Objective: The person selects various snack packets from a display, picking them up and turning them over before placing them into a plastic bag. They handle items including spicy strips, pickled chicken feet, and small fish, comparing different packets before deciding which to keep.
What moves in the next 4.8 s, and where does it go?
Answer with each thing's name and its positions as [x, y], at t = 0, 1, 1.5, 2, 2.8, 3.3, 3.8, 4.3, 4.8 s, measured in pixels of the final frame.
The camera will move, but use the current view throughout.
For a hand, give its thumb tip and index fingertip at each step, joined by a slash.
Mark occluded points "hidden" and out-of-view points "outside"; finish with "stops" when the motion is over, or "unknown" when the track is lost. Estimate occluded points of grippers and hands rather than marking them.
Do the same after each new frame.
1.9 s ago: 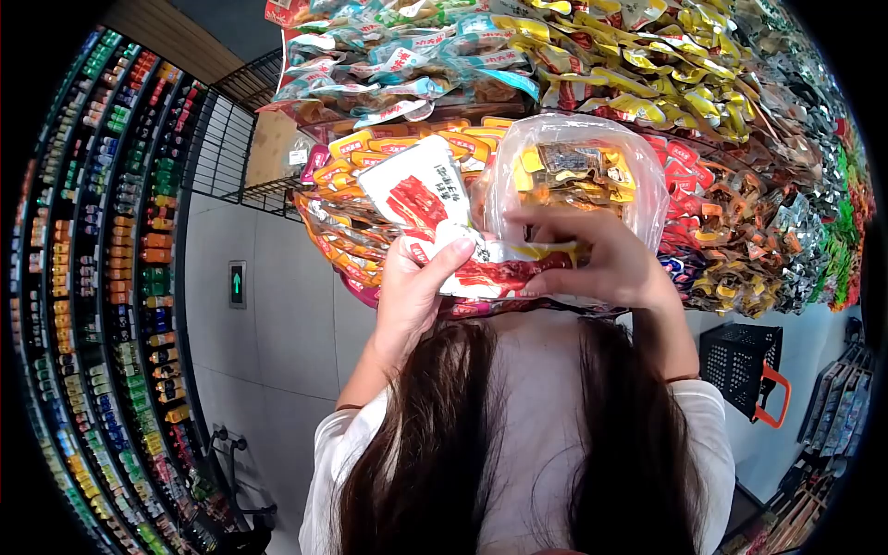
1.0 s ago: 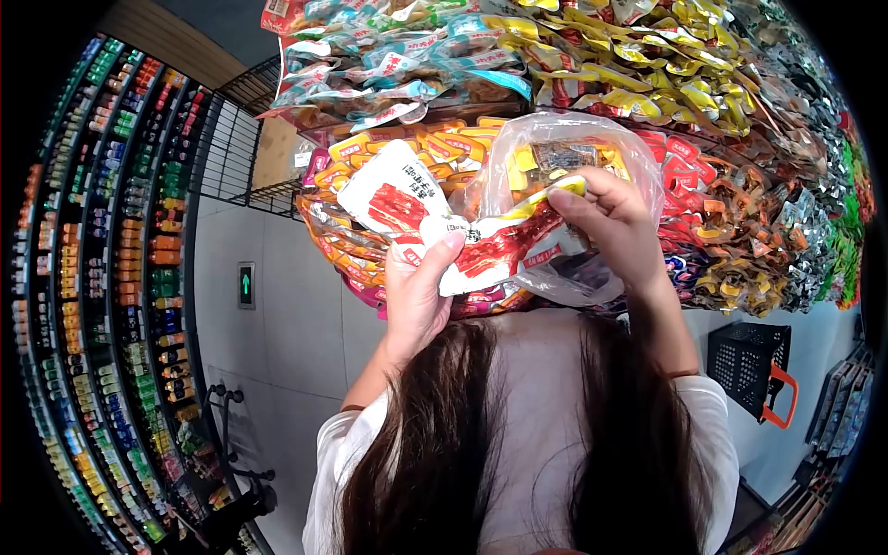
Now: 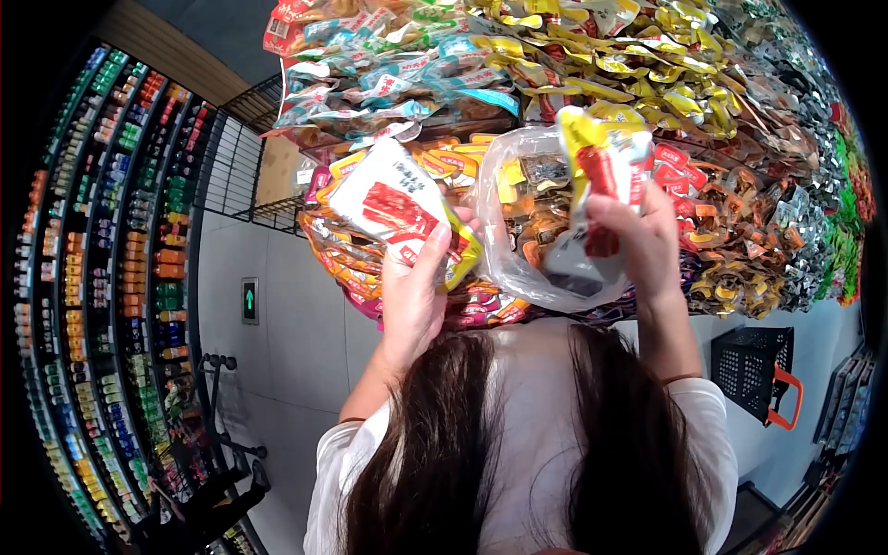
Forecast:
white, red and yellow snack packet: [599, 187] [545, 242] [539, 231] [555, 242] stops
white, red and yellow snack packet: [402, 212] [461, 206] [396, 194] [376, 220] [395, 235] [389, 246] stops
clear plastic bag of snacks: [555, 218] [568, 212] [546, 193] [552, 204] stops
left hand: [442, 228]/[442, 200] [491, 241]/[458, 189] [450, 219]/[436, 198] [415, 243]/[429, 188] [394, 261]/[426, 237] [380, 267]/[411, 249] [376, 264]/[405, 245] unknown
right hand: [592, 200]/[588, 195] [583, 246]/[550, 213] [572, 202]/[558, 183] [532, 239]/[527, 220] [672, 41]/[672, 38] [658, 23]/outside outside [666, 6]/outside outside

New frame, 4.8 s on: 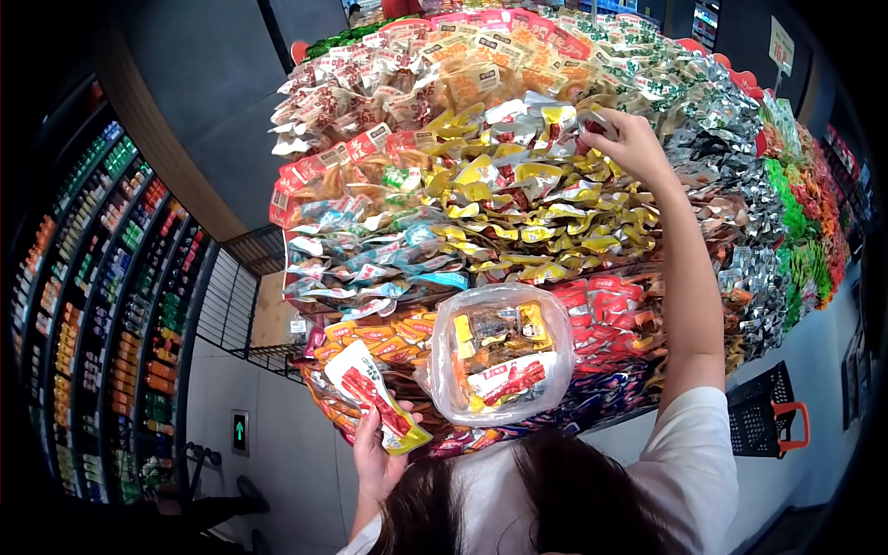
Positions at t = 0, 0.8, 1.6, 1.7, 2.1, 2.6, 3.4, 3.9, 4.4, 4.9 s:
white, red and yellow snack packet: [373, 397] [372, 396] [369, 409] [366, 410] [355, 413] [355, 414] [377, 397] [359, 400] [366, 401] [377, 401]
white, red and yellow snack packet: hidden hidden hidden hidden [543, 114] [549, 110] [442, 339] [403, 381] [421, 388] [450, 356]
left hand: [369, 411]/[387, 395] [368, 409]/[387, 394] [388, 428]/[382, 399] [384, 430]/[381, 401] [372, 433]/[367, 406] [363, 431]/[362, 404] [401, 415]/[392, 389] [394, 407]/[397, 384] [406, 408]/[398, 387] [407, 412]/[409, 389]
right hand: [590, 132]/[590, 119] [564, 158]/[567, 154] [567, 166]/[557, 153] [568, 161]/[559, 147] [556, 124]/[560, 94] [562, 121]/[560, 102] [482, 341]/[494, 298] [434, 407]/[446, 383] [436, 425]/[446, 413] [456, 399]/[457, 389]

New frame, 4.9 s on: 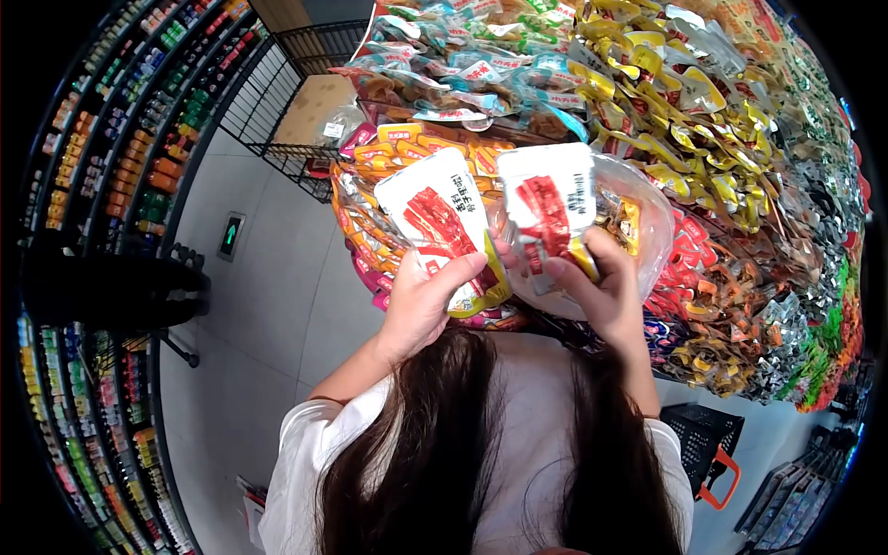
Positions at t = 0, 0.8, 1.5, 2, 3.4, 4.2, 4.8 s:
white, red and yellow snack packet: [441, 228] [483, 254] [428, 228] [495, 205] [746, 59] hidden hidden
white, red and yellow snack packet: [549, 211] [587, 245] [566, 251] hidden [569, 273] stops
left hand: [480, 257]/[489, 228] [503, 280]/[515, 264] [460, 247]/[463, 198] [507, 226]/[526, 185] [429, 260]/[441, 254] [433, 265]/[449, 258] [411, 261]/[426, 255]
right hand: [548, 267]/[550, 254] [617, 277]/[618, 231] [591, 237]/[594, 195] [535, 285]/[534, 250] [762, 78]/[750, 65] [732, 48]/[722, 30] [633, 17]/[630, 13]

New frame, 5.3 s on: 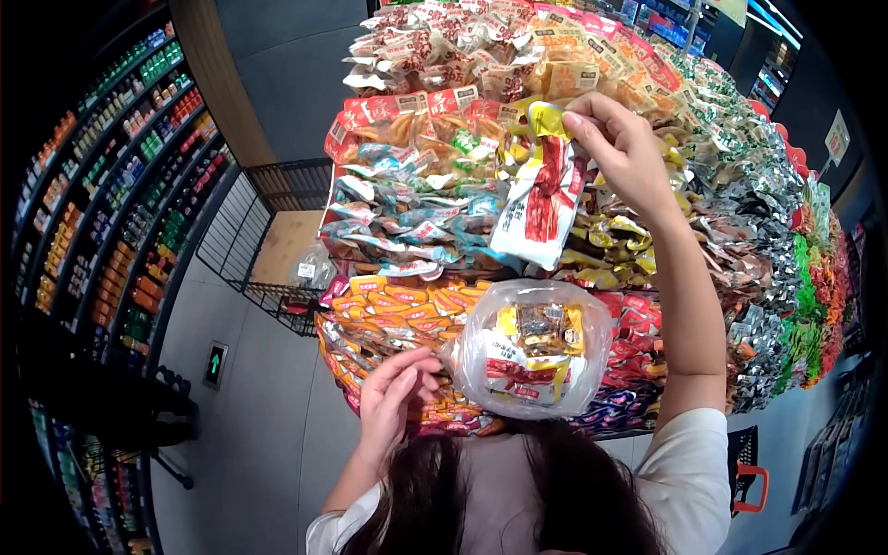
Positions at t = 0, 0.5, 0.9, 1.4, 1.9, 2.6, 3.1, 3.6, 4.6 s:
white, red and yellow snack packet: [541, 190] [472, 360] [470, 356] [480, 354] [491, 365] [453, 370] [453, 350] [471, 395] [502, 371]
left hand: [411, 371]/[424, 350] [467, 347]/[471, 321] [437, 361]/[436, 335] [444, 378]/[447, 352] [486, 399]/[483, 373] [447, 372]/[446, 356] [450, 374]/[455, 359] [477, 414]/[482, 399] [460, 393]/[461, 375]
right hand: [570, 118]/[568, 125] [487, 323]/[478, 292] [519, 351]/[516, 343] [531, 329]/[520, 331] [512, 355]/[525, 369] [498, 386]/[499, 363] [497, 378]/[500, 361] [513, 349]/[505, 349] [560, 362]/[553, 360]

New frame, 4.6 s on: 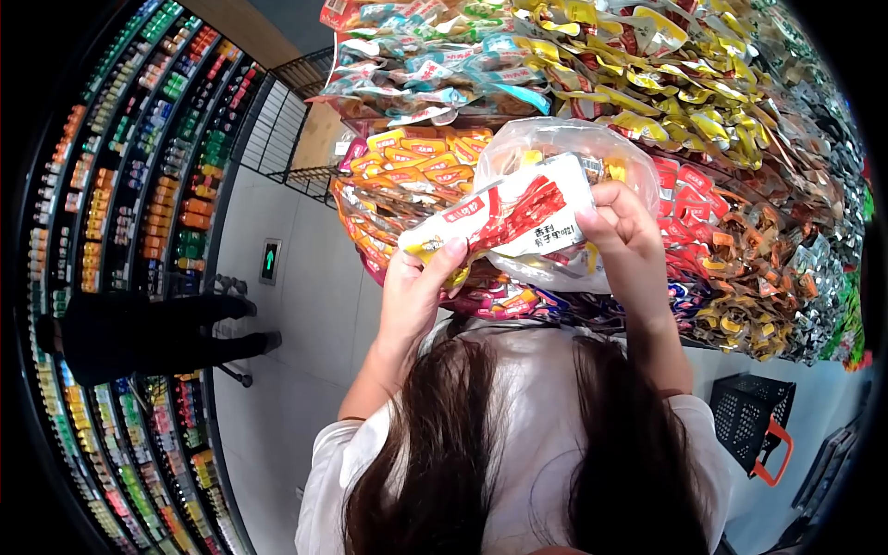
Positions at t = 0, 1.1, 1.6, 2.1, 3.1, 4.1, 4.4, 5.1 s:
white, red and yellow snack packet: [508, 216] [590, 240] [553, 253] [502, 225] [500, 199] [433, 209] [415, 230] [445, 215]
clear plastic bag of snacks: [566, 203] [566, 203] [566, 203] [566, 203] [546, 188] [506, 190] [460, 203] [426, 207]
left hand: [455, 241]/[462, 223] [528, 257]/[536, 251] [491, 269]/[501, 259] [443, 249]/[464, 257] [453, 193]/[461, 126] [351, 244]/[384, 146] [350, 244]/[364, 170] [319, 252]/[343, 167]
right hand: [583, 211]/[576, 209] [653, 245]/[646, 251] [624, 262]/[615, 257] [581, 223]/[571, 209] [573, 173]/[608, 123] [596, 148]/[598, 131] [544, 172]/[551, 168] [434, 233]/[441, 175]

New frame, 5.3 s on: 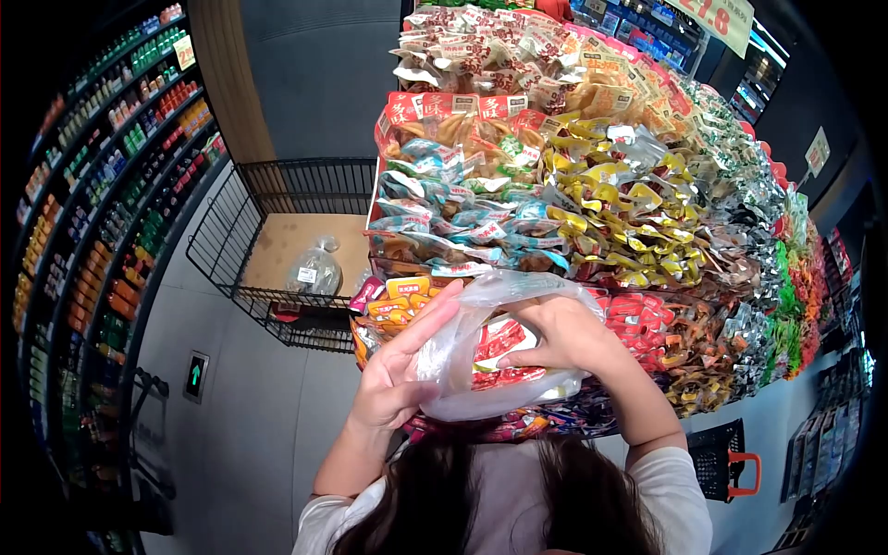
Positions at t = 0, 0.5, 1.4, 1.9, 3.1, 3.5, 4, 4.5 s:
clear plastic bag of snacks: [502, 345] [510, 353] [519, 354] [516, 352] [533, 359] stops
clear and green chicken feet packet: [523, 158] [523, 158] [510, 156] [487, 160] [455, 385] [539, 395] [592, 400] [546, 388]
left hand: [440, 398]/[458, 303] [458, 398]/[459, 320] [456, 428]/[449, 346] [452, 419]/[443, 341] [450, 438]/[447, 418] [536, 445]/[528, 428] [577, 445]/[571, 427] [520, 445]/[523, 425]
right hand: [507, 365]/[506, 308] [512, 384]/[506, 326] [522, 180]/[514, 173] [500, 152]/[502, 148] [497, 336]/[482, 336] [576, 345]/[548, 341] [623, 356]/[604, 368] [593, 344]/[569, 353]

